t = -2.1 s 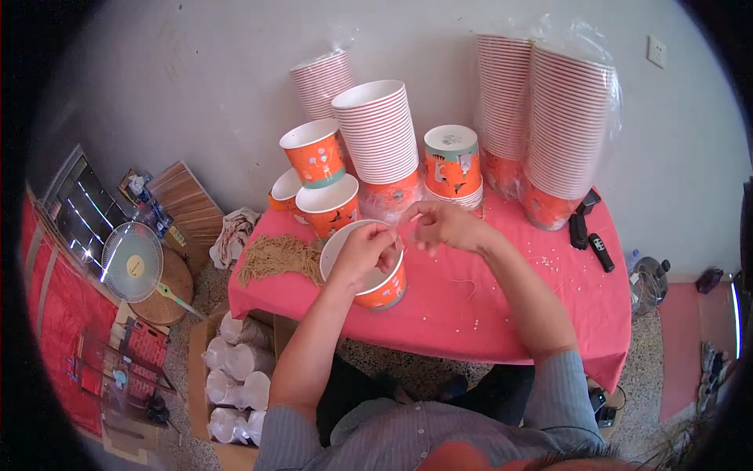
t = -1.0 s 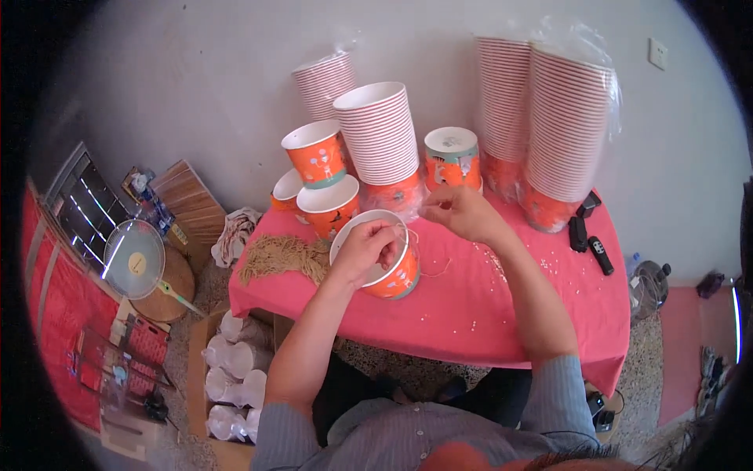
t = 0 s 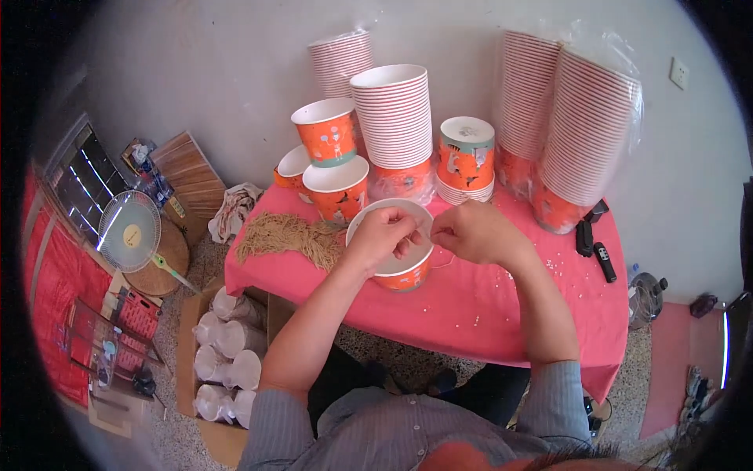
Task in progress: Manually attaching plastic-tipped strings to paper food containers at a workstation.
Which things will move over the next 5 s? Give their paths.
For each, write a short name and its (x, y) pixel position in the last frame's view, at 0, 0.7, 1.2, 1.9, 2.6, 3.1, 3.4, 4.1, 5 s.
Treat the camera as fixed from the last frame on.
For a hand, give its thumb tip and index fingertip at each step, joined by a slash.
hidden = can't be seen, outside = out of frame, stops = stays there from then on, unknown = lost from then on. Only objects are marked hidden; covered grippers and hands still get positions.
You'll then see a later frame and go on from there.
orange paper bucket: (393, 246) (400, 255) stops
tan plastic-tipped string: (433, 244) (451, 244) (450, 237) (454, 244) (448, 242) (457, 240) (439, 259) (445, 264) (433, 267)
left hand: (417, 222)/(420, 228) (430, 251)/(425, 257) (427, 237)/(430, 242) (423, 228)/(423, 237) (421, 242)/(422, 248) (441, 249)/(440, 252) (435, 252)/(434, 252) (431, 250)/(433, 245) (421, 254)/(424, 256)
right hand: (442, 239)/(444, 235) (452, 218)/(456, 213) (457, 217)/(459, 213) (463, 224)/(469, 222) (465, 236)/(473, 235) (480, 227)/(487, 227) (455, 263)/(458, 259) (450, 256)/(458, 252) (430, 244)/(428, 241)

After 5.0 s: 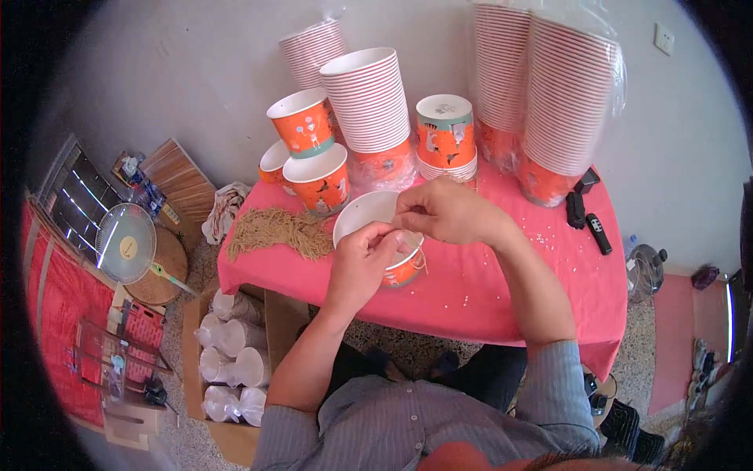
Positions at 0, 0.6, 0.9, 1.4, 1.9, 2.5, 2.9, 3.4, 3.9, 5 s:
tan plastic-tipped string: (412, 247) (404, 245) (401, 240) (392, 240) (393, 232) (402, 234) stops
left hand: (399, 235)/(403, 236) (385, 230)/(390, 232) (380, 228)/(387, 233) (380, 219)/(387, 227) (381, 224)/(386, 223) (386, 227)/(388, 225) (378, 224)/(382, 223) (377, 226)/(382, 228) (376, 224)/(381, 227) (383, 225)/(382, 216)
right hand: (405, 223)/(405, 221) (404, 231)/(399, 228) (402, 224)/(397, 221) (401, 230)/(392, 227) (399, 223)/(392, 220) (396, 222)/(390, 218) (400, 219)/(394, 214) stops

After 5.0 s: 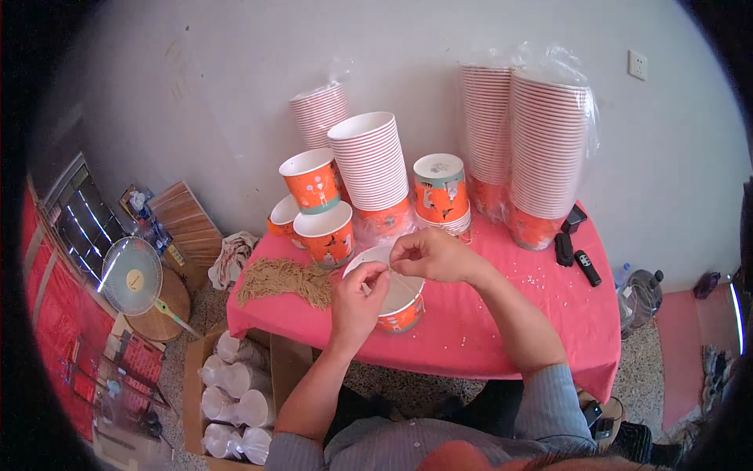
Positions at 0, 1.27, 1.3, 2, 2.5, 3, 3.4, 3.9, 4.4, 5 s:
tan plastic-tipped string: (404, 283) (405, 291) (405, 291) (405, 277) (416, 272) (406, 272) (405, 269) (404, 272) (394, 264) (403, 270)
right hand: (400, 270)/(399, 266) (397, 273)/(393, 265) (397, 274)/(393, 266) (408, 266)/(404, 264) (411, 262)/(409, 262) (414, 267)/(408, 260) (417, 257)/(412, 252) (416, 253)/(409, 246) (410, 266)/(403, 257) (412, 266)/(405, 260)

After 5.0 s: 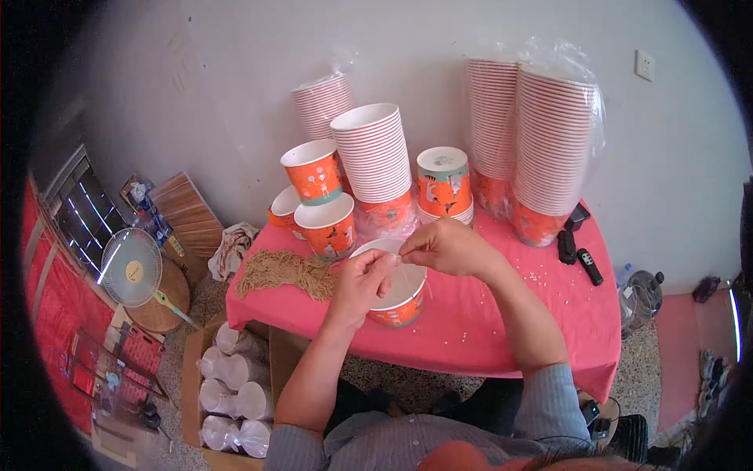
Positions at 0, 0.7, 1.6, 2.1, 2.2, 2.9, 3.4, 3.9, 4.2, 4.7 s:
tan plastic-tipped string: (405, 264) (412, 256) (424, 258) (425, 263) (443, 256) (512, 184) (490, 210) (427, 251) (402, 251) (394, 262)
left hand: (393, 258)/(399, 264) (394, 264)/(399, 271) (419, 261)/(417, 255) (416, 282)/(413, 276) (413, 287)/(410, 282) (416, 297)/(414, 298) (416, 296)/(411, 300) (408, 275)/(407, 262) (369, 266)/(369, 257) (388, 269)/(386, 264)
right hand: (413, 260)/(407, 253) (431, 243)/(430, 239) (426, 245)/(422, 241) (431, 242)/(411, 228) (439, 225)/(425, 211) (546, 188)/(532, 161) (554, 173)/(538, 159) (434, 236)/(434, 240) (410, 243)/(412, 241) (410, 254)/(407, 242)

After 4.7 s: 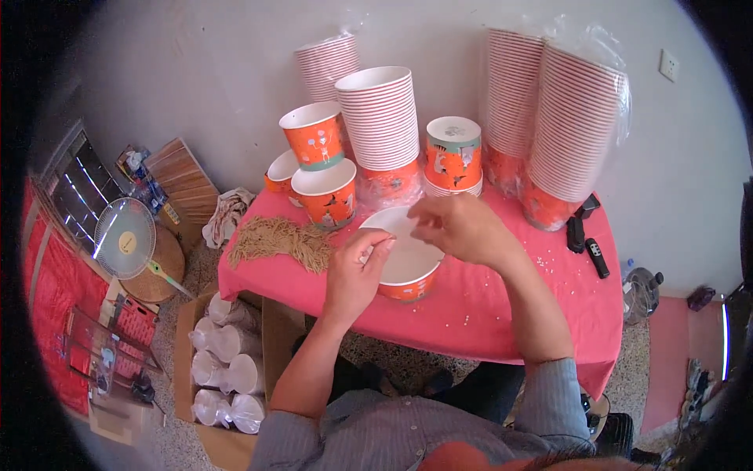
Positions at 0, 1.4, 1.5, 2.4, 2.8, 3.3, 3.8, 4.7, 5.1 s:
orange paper bucket: (401, 254) (401, 254) (401, 254) (423, 237) stops
tan plastic-tipped string: (400, 237) (381, 246) (382, 246) (401, 221) (399, 232) (398, 238) (394, 240) (397, 251) (390, 251)
left hand: (393, 244)/(391, 238) (370, 258)/(369, 252) (370, 257)/(369, 252) (386, 257)/(381, 244) (396, 271)/(394, 268) (396, 270)/(396, 272) (399, 270)/(398, 272) (406, 273)/(406, 271) (401, 280)/(409, 276)
right hand: (418, 229)/(416, 215) (394, 246)/(392, 243) (395, 247)/(393, 243) (405, 221)/(403, 215) (402, 236)/(399, 231) (400, 241)/(399, 235) (398, 244)/(397, 240) (402, 252)/(401, 250) (404, 250)/(400, 249)

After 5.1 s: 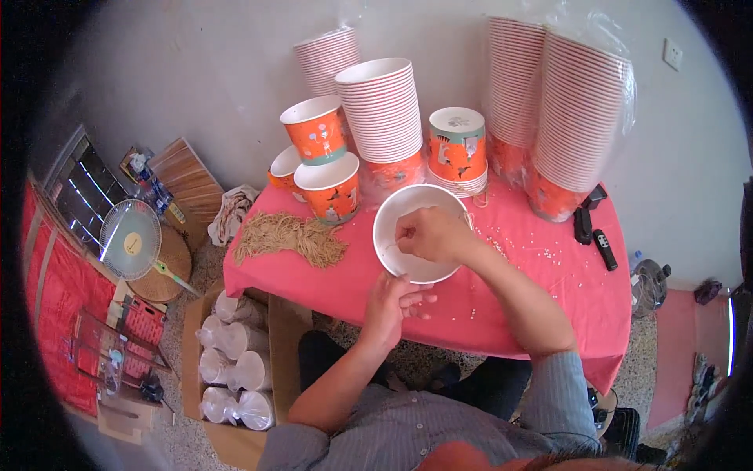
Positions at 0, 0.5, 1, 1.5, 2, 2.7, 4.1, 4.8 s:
orange paper bucket: (422, 234) (438, 246) stops
tan plastic-tipped string: (393, 245) (385, 248) (390, 239) (391, 240) (403, 243) (393, 239) (394, 224) (395, 235)
left hand: (404, 274)/(413, 270) (377, 263)/(374, 264) (384, 243)/(383, 252) (384, 238)/(381, 259) (389, 268)/(382, 235) (395, 268)/(385, 234) (385, 227)/(386, 215) (386, 226)/(391, 232)
right hand: (407, 243)/(403, 242) (401, 249)/(400, 244) (397, 251)/(395, 241) (405, 247)/(402, 243) (413, 244)/(415, 245) (408, 247)/(409, 245) (398, 240)/(394, 239) (403, 229)/(399, 227)

